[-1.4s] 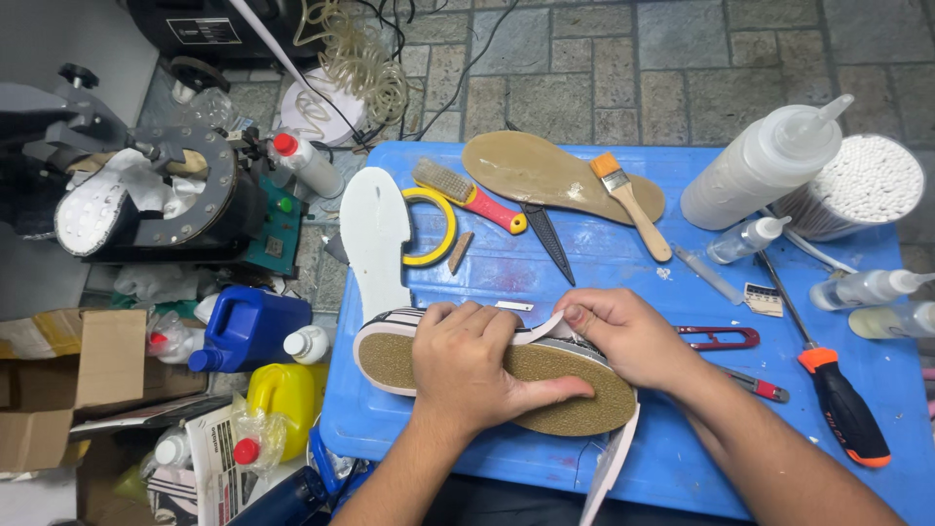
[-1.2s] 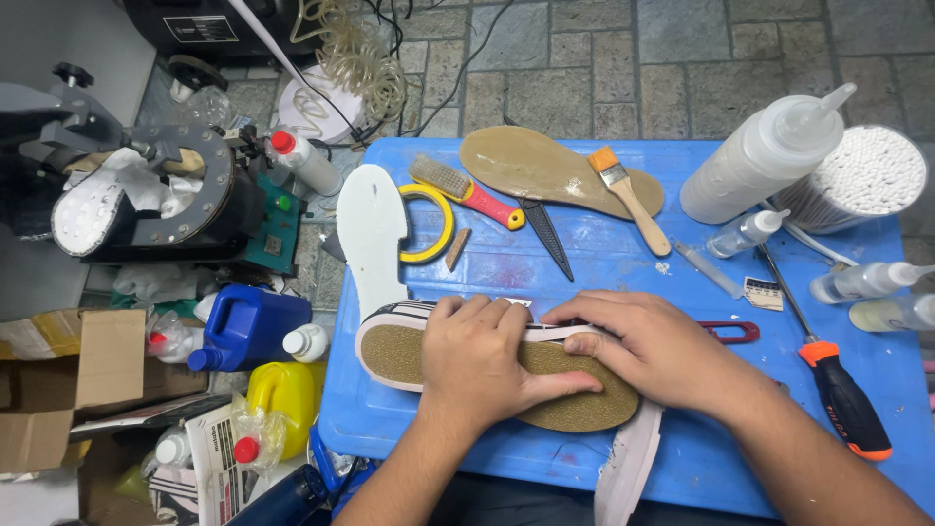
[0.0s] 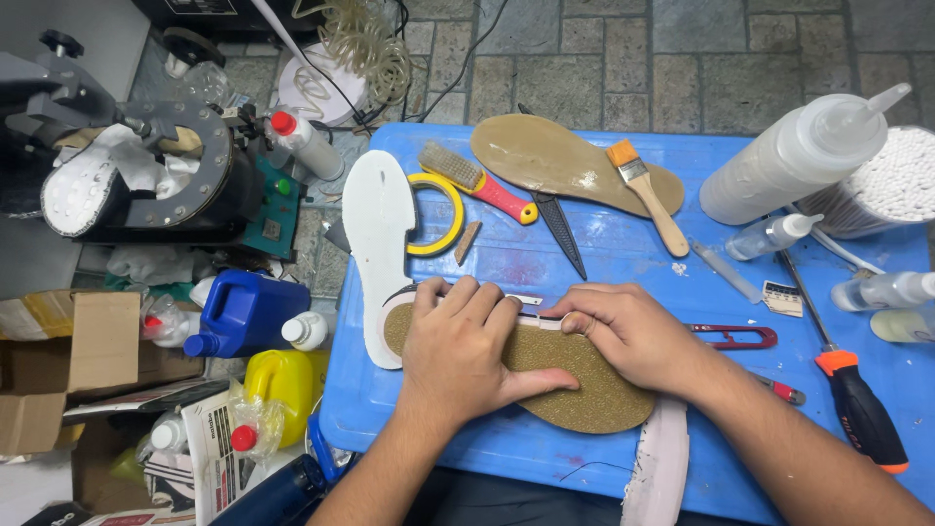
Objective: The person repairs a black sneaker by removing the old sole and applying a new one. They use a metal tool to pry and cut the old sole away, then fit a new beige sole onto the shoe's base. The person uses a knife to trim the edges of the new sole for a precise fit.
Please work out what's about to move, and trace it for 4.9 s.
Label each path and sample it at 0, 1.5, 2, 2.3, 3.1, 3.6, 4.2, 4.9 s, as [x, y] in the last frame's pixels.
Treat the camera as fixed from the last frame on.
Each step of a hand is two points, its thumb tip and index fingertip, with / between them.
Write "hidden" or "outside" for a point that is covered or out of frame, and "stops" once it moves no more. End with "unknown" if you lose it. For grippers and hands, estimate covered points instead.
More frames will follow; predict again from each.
black sneaker with beige sole and pale pink edge strip: [522, 364] [521, 361] [510, 354] [521, 350] [536, 324] [594, 347] [586, 332] [559, 326]
left hand: [573, 384]/[510, 319] [572, 380]/[506, 313] [586, 432]/[613, 338] [617, 432]/[611, 327] [571, 371]/[581, 315] [566, 347]/[464, 226] [541, 282]/[560, 153] [597, 364]/[597, 238]
right hand: [571, 324]/[550, 314] [560, 328]/[547, 316] [610, 331]/[589, 314] [613, 319]/[586, 306] [610, 365]/[602, 293] [654, 414]/[670, 363] [642, 428]/[644, 311] [533, 489]/[577, 374]

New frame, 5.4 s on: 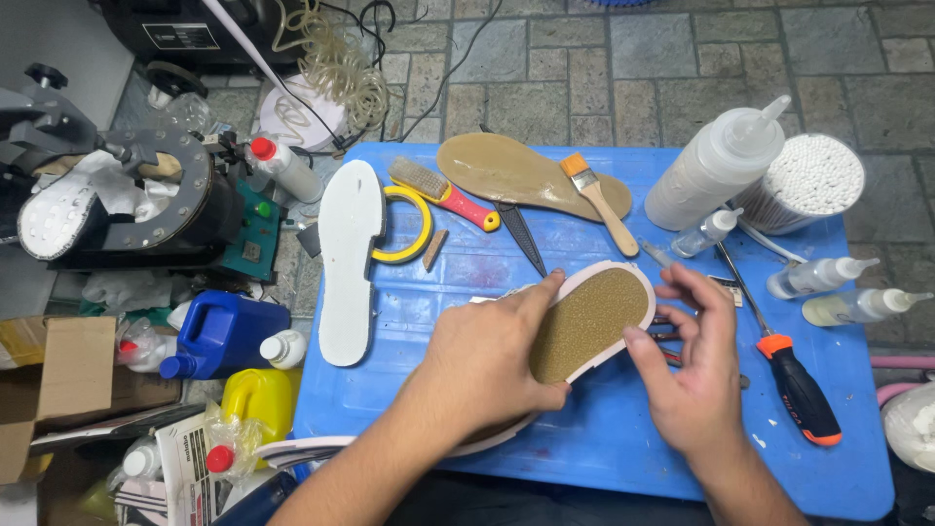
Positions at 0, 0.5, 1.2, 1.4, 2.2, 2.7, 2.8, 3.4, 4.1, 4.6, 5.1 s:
black sneaker with beige sole and pale pink edge strip: [544, 348] [531, 353] [527, 343] [506, 347] [492, 301] [487, 297] [488, 301] [494, 295] [487, 297] [499, 294] [512, 299]
grey and red utility knife: [671, 358] [671, 358] [671, 358] [671, 358] [671, 358] [671, 358] [671, 358] [671, 358] [671, 358] [713, 397] [661, 312]
left hand: [561, 399]/[555, 270] [514, 440]/[426, 359] [498, 455]/[500, 343] [452, 428]/[505, 330] [477, 371]/[494, 327] [516, 353]/[485, 323] [515, 353]/[489, 325] [517, 348]/[499, 321] [509, 344]/[483, 326] [520, 345]/[498, 329] [534, 355]/[517, 339]
right hand: [632, 337]/[668, 278] [595, 294]/[604, 262] [570, 273]/[567, 237] [571, 369]/[546, 281] [548, 358]/[539, 279] [533, 354]/[529, 279] [533, 353]/[527, 278] [533, 342]/[530, 275] [671, 344]/[672, 323] [716, 434]/[697, 394] [671, 360]/[664, 303]

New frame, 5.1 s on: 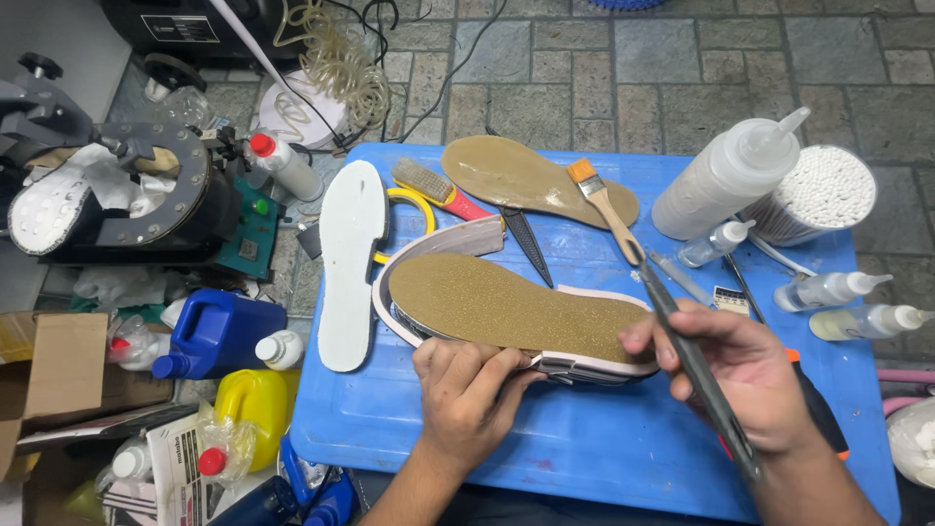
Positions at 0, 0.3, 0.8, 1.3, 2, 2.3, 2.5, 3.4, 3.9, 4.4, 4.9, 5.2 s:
black sneaker with beige sole and pale pink edge strip: [517, 316] [512, 311] [519, 306] [526, 306] [528, 304] stops
grey and red utility knife: [698, 373] [671, 296] [668, 310] [675, 344] [690, 364] [688, 369] [692, 372] [689, 357] [682, 354] [675, 364] [678, 376] [687, 374]
left hand: [539, 374]/[522, 358] [555, 387]/[522, 362] [556, 380]/[531, 361] [555, 381]/[532, 360] [556, 380]/[533, 359] [555, 379]/[531, 358] [554, 378]/[532, 358] [553, 377]/[533, 356] [556, 378]/[536, 360] [556, 380]/[539, 361] stops
right hand: [681, 384]/[675, 326] [690, 305]/[642, 312] [659, 317]/[609, 306] [616, 363]/[601, 338] [598, 372]/[594, 353] [597, 374]/[590, 356] [599, 374]/[595, 358] [609, 371]/[601, 353] [601, 371]/[594, 355] [592, 378]/[588, 360] [592, 376]/[588, 362] [598, 379]/[596, 365]

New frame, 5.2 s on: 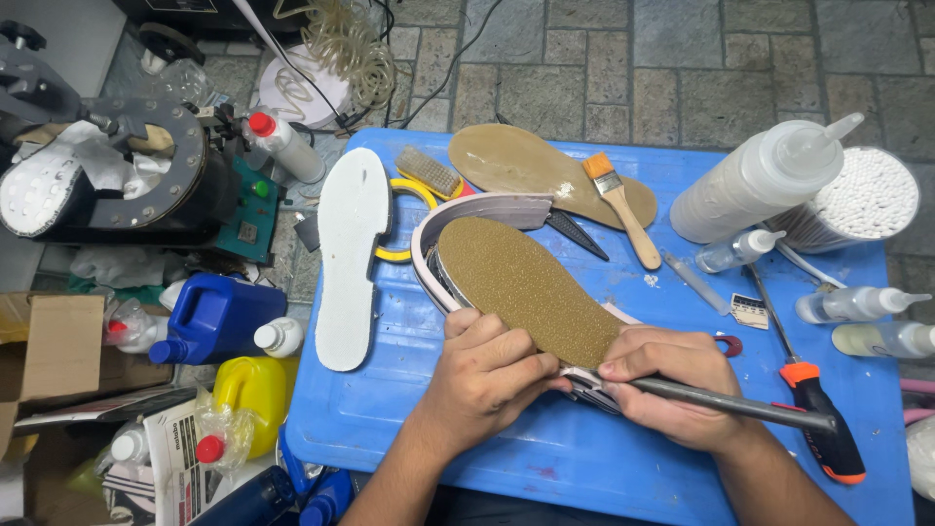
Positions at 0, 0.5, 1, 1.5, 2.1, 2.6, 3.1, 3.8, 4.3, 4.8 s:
black sneaker with beige sole and pale pink edge strip: [544, 307] [547, 305] [543, 306] [534, 309] [531, 316] [534, 310] [531, 313] stops
grey and red utility knife: [716, 400] [734, 405] [748, 408] [743, 376] [692, 410] [666, 404] [711, 409] [700, 403] [695, 407] [691, 423]
left hand: [567, 388]/[554, 368] [565, 386]/[558, 363] [563, 383]/[579, 349] [562, 387]/[568, 363] [582, 387]/[585, 367] [565, 367]/[564, 353] [548, 394]/[548, 364] [542, 378]/[531, 365] stops
right hand: [610, 390]/[609, 376] [623, 384]/[617, 373] [657, 386]/[655, 373] [666, 361]/[661, 340] [634, 427]/[628, 378] [628, 413]/[627, 384] [634, 394]/[624, 363] [595, 383]/[587, 363] [592, 390]/[580, 372] [592, 399]/[579, 382]

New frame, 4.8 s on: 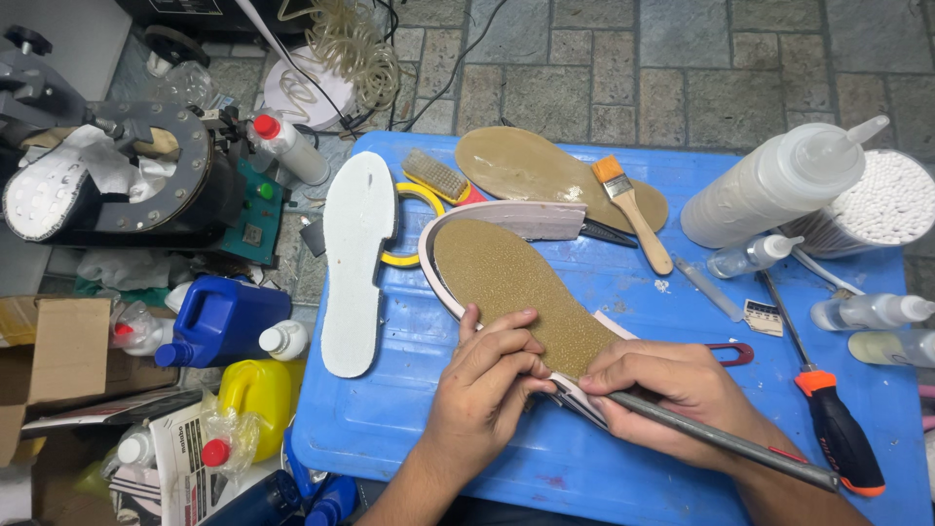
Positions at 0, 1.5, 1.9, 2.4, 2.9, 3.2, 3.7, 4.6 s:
grey and red utility knife: [709, 434] [701, 456] [708, 456] [727, 421] [721, 421] [706, 426] [696, 446] [714, 423]
right hand: [604, 407]/[592, 390] [595, 415]/[590, 400] [600, 410]/[596, 398] [613, 383]/[609, 359] [602, 408]/[620, 391] [593, 413]/[608, 396] [584, 415]/[606, 401] [598, 409]/[625, 400]

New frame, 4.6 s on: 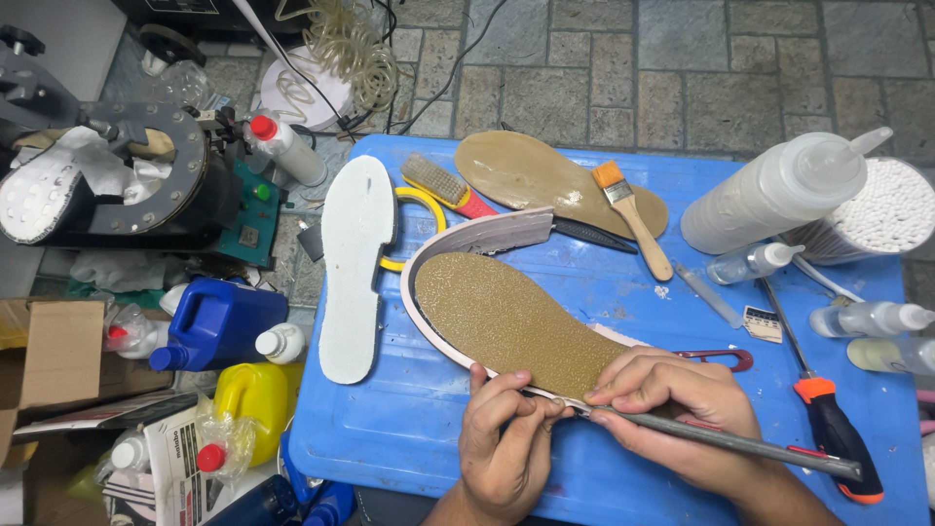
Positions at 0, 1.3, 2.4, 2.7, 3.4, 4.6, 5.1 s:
grey and red utility knife: [719, 438] [730, 455] [728, 435] [722, 433] [723, 468] [723, 456] [756, 459]
right hand: [601, 421]/[629, 413] [606, 412]/[647, 416] [608, 413]/[633, 408] [603, 415]/[630, 409] [598, 422]/[646, 421] [598, 421]/[639, 417] [627, 418]/[655, 415]

